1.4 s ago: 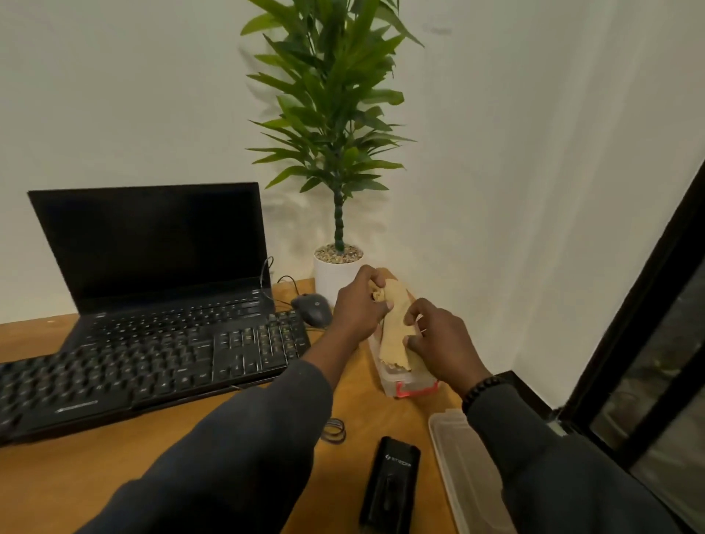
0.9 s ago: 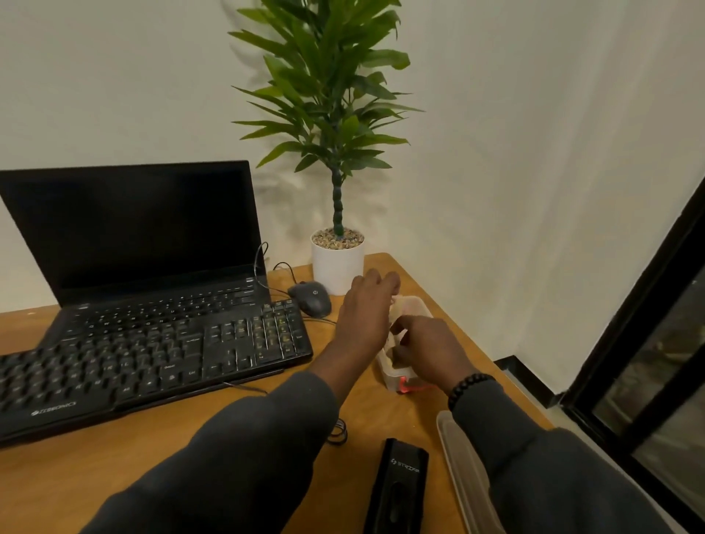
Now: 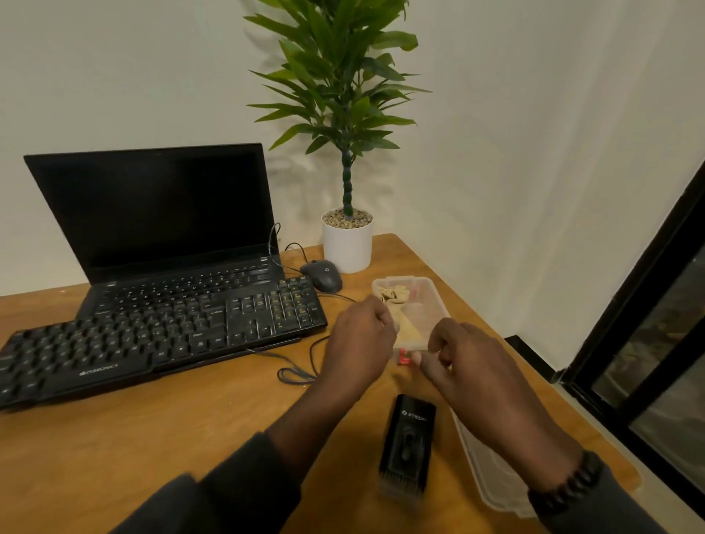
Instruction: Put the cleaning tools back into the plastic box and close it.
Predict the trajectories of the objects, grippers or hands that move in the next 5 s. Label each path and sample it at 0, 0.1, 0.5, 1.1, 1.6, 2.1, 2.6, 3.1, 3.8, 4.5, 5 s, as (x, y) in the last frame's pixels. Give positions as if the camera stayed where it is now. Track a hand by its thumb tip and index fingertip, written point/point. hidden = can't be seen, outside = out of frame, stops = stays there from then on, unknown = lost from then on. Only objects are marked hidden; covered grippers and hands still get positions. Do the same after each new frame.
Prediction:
black cleaning brush: (408, 448) (408, 448) (397, 427) (410, 298) (411, 306) (422, 312) stops
clear plastic lid: (493, 462) (493, 462) (493, 462) (493, 462) (493, 462) (493, 462) (517, 493) (516, 496) (452, 312) (423, 300) (430, 303)
left hand: (391, 320)/(391, 325) (393, 356)/(390, 364) (395, 401)/(395, 440) (389, 301)/(374, 304) (392, 312)/(385, 320) (386, 330)/(384, 336) (458, 410)/(443, 404) (447, 394)/(435, 396) (408, 283)/(420, 287) (391, 287)/(371, 291) (412, 294)/(412, 281)
right hand: (413, 348)/(424, 342) (405, 381)/(428, 376) (366, 446)/(402, 406) (400, 305)/(421, 275) (411, 315)/(427, 294) (482, 312)/(484, 310) (505, 418)/(538, 406) (500, 394)/(496, 388) (477, 291)/(479, 283) (451, 290)/(447, 305) (450, 284)/(443, 311)

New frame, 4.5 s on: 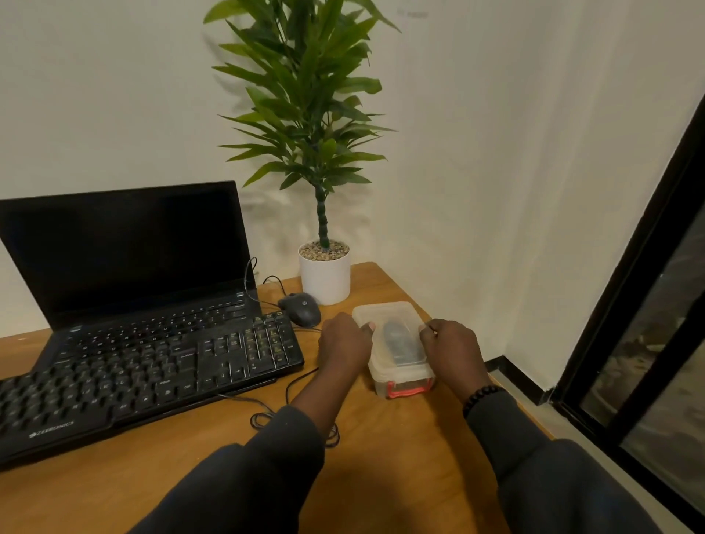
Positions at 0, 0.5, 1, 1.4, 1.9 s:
left hand: (368, 319)/(349, 323) (389, 327)/(388, 314) (420, 363)/(414, 357) (413, 372)/(412, 363) (360, 289)/(340, 306)
right hand: (427, 321)/(426, 335) (426, 315)/(422, 342) (448, 373)/(438, 378) (428, 372)/(439, 349) (384, 346)/(388, 323)

